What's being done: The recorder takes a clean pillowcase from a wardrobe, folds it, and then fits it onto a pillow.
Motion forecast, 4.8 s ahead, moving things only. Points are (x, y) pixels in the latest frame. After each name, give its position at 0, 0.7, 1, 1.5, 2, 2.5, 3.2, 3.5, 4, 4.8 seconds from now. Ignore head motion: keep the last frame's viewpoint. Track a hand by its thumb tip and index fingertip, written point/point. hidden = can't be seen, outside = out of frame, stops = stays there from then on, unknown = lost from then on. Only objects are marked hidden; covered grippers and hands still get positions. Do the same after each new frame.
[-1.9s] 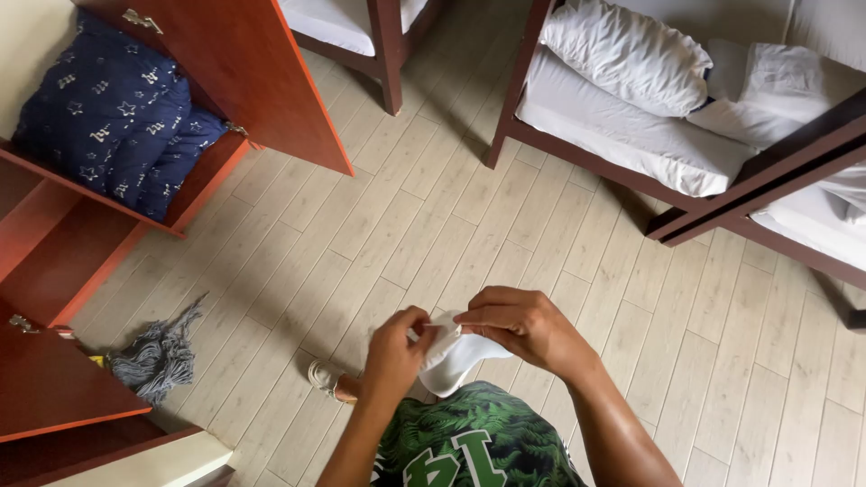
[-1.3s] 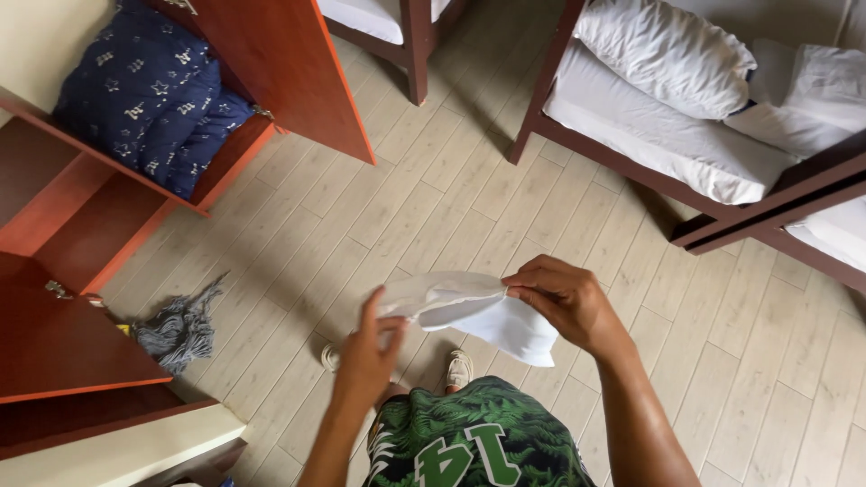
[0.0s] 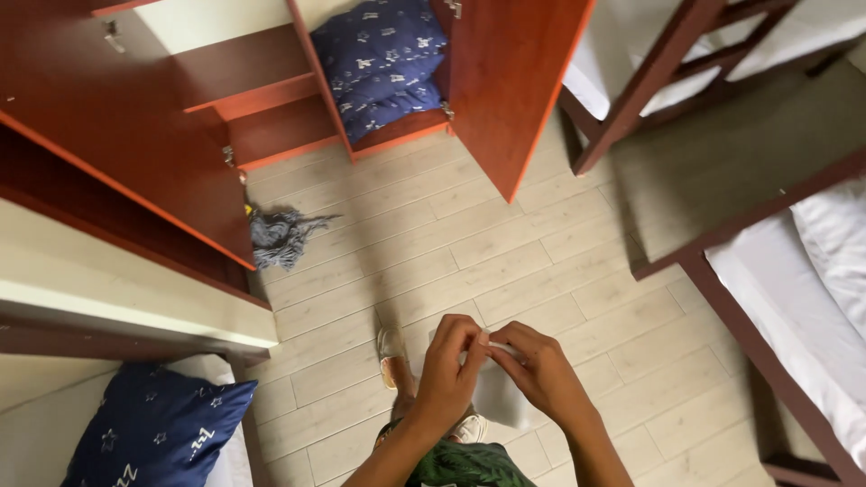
white pillowcase: (490, 383) (367, 241) (343, 202) (342, 185) (337, 164) (324, 159) (342, 176) (335, 171) (341, 182) (338, 178)
left hand: (487, 337)/(484, 340) (321, 245)/(304, 236) (349, 197)/(346, 190) (336, 176)/(334, 171) (320, 151)/(316, 149) (302, 147)/(302, 141) (315, 171)/(322, 177) (292, 168)/(289, 158) (298, 184)/(294, 177) (339, 164)/(341, 162)
right hand: (489, 349)/(487, 342) (411, 202)/(410, 198) (349, 199)/(346, 189) (343, 180)/(342, 171) (344, 144)/(347, 110) (346, 162)/(345, 158) (363, 162)/(360, 159) (367, 162)/(364, 157) (371, 167)/(369, 160) (344, 173)/(342, 165)

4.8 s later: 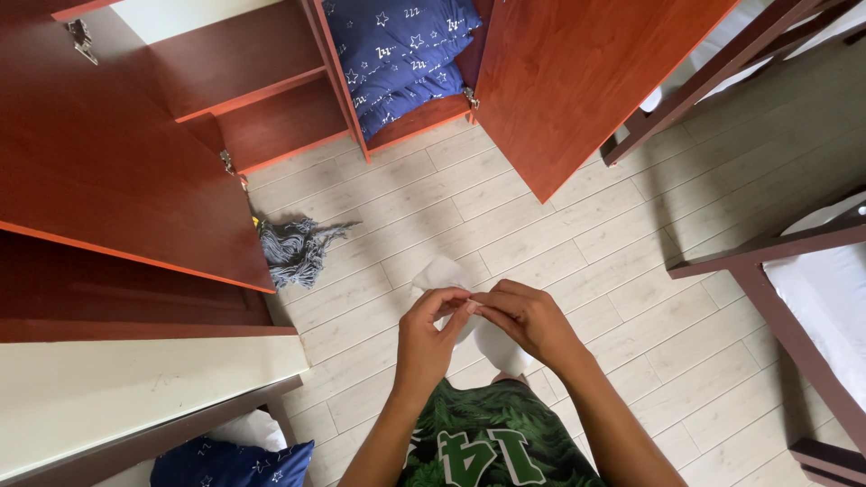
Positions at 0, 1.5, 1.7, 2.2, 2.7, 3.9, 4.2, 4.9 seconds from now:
white pillowcase: (471, 319) (476, 304) (465, 315) (482, 309) (533, 320) outside outside outside
left hand: (473, 304)/(470, 295) (410, 284)/(408, 274) (470, 297)/(467, 288) (389, 337)/(388, 315) (344, 324)/(342, 310) (555, 424)/(570, 421) outside outside
right hand: (478, 312)/(471, 299) (525, 301)/(523, 286) (475, 327)/(469, 288) (593, 263)/(591, 250) (771, 289)/(779, 280) outside outside outside

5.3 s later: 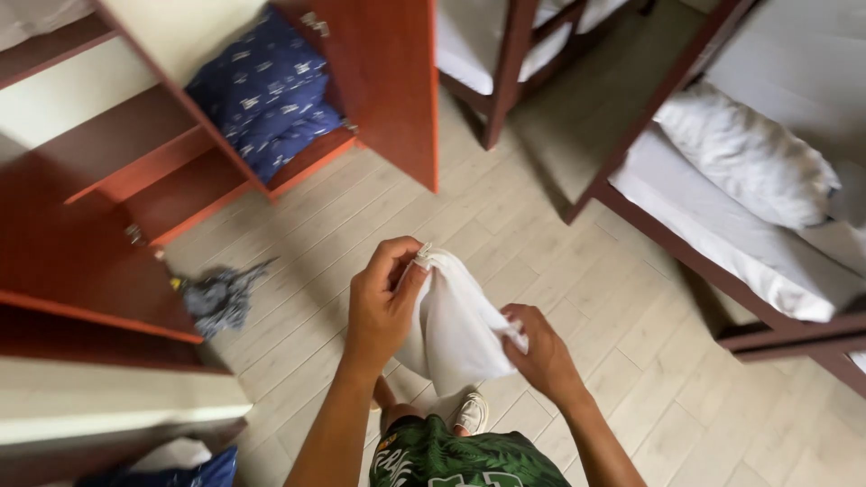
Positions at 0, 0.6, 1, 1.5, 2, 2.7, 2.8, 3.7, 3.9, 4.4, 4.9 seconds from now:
white pillowcase: (455, 325) (314, 314) (219, 311) (129, 253) (83, 193) (8, 81) (4, 77) outside outside outside outside
left hand: (425, 262)/(419, 252) (216, 348)/(205, 342) (124, 340)/(110, 337) (28, 280)/(16, 278) outside outside outside outside outside outside outside
right hand: (501, 339)/(503, 317) (414, 253)/(404, 243) (323, 252)/(319, 248) (251, 220)/(234, 225) (203, 169)/(183, 170) (114, 59)/(100, 61) (109, 55)/(94, 56) outside (15, 17)/(19, 8) outside outside

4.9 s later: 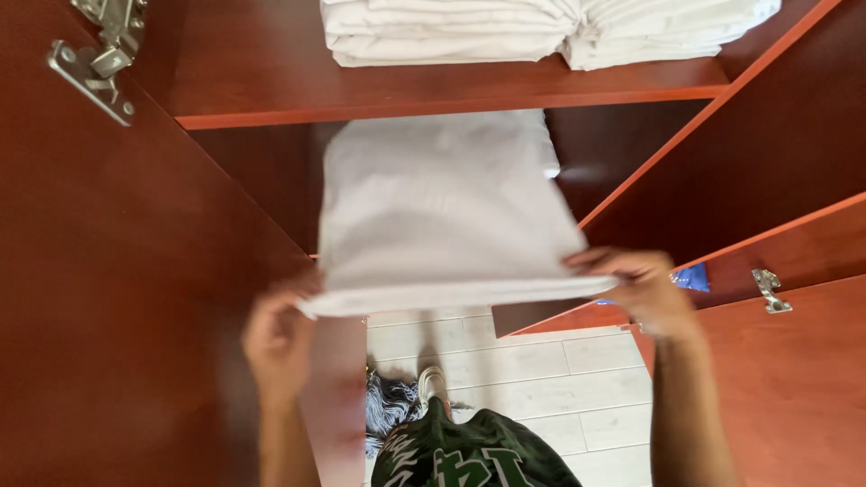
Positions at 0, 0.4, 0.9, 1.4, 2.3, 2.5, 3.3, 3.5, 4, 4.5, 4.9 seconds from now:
white pillowcase: (444, 216) (427, 232) (460, 215) (444, 185) (509, 340) (548, 377) outside outside outside outside outside
left hand: (313, 307)/(304, 298) (344, 319)/(340, 312) (386, 177)/(367, 173) (381, 224)/(374, 234) (427, 372)/(430, 326) (386, 367)/(453, 342) outside outside outside outside outside
right hand: (592, 295)/(583, 274) (537, 303)/(532, 299) (541, 187)/(551, 181) (518, 213)/(516, 223) (595, 351)/(579, 328) (651, 409)/(631, 373) outside outside outside outside outside

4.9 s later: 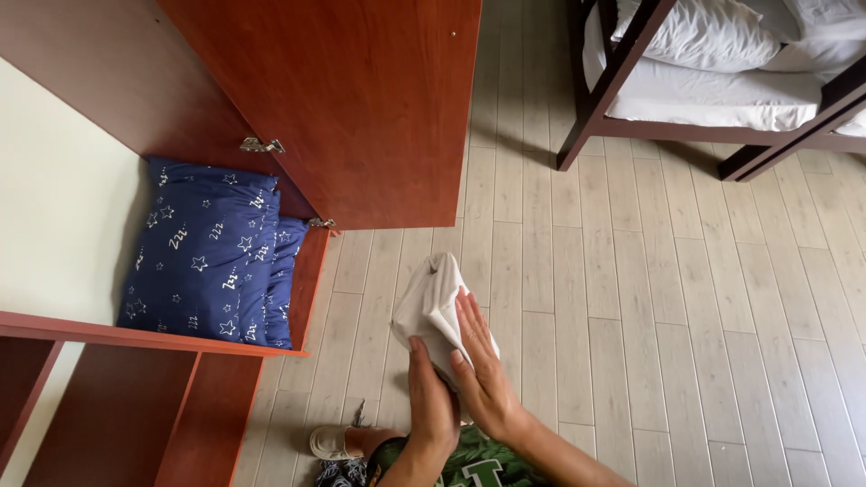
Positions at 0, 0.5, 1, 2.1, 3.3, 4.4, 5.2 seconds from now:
white pillowcase: (441, 314) (418, 343) (419, 340) (443, 340) (411, 361) (347, 381) (70, 486)
left hand: (413, 345)/(440, 319) (350, 343)/(396, 313) (353, 339)/(394, 312) (466, 362)/(421, 316) (407, 402)/(446, 340) (334, 399)/(284, 371) outside
right hand: (454, 355)/(457, 303) (492, 362)/(476, 327) (490, 342)/(476, 302) (475, 332)/(444, 328) (457, 339)/(436, 305) (361, 285)/(343, 303) (149, 433)/(121, 406)

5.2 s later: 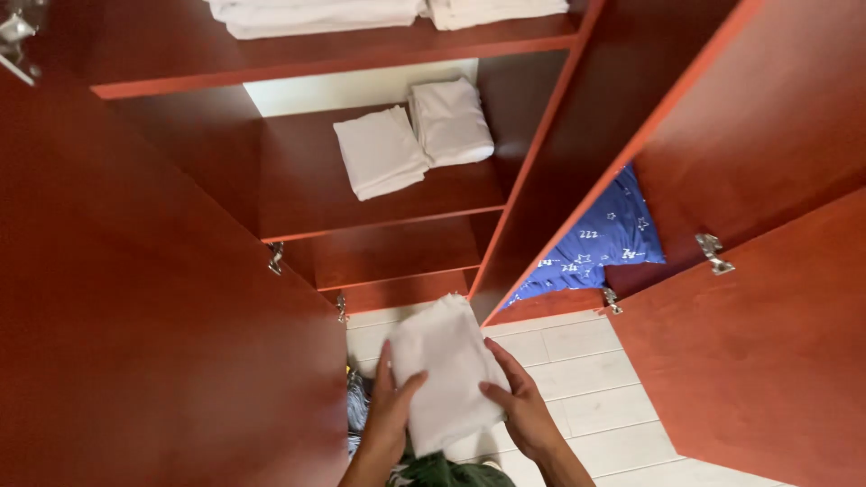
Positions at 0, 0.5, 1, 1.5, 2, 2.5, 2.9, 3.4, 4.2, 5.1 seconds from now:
white pillowcase: (444, 372) (387, 149) (429, 188) (416, 163) (381, 116) hidden hidden hidden hidden hidden
left hand: (427, 375)/(391, 335) (374, 177)/(359, 140) (423, 212)/(423, 184) (402, 148)/(405, 137) (432, 250)/(444, 218) (498, 408)/(533, 401) outside outside outside outside
right hand: (481, 391)/(484, 343) (417, 168)/(422, 140) (471, 272)/(473, 264) (491, 294)/(490, 285) (496, 320)/(505, 312) (542, 471)/(561, 471) outside outside outside outside

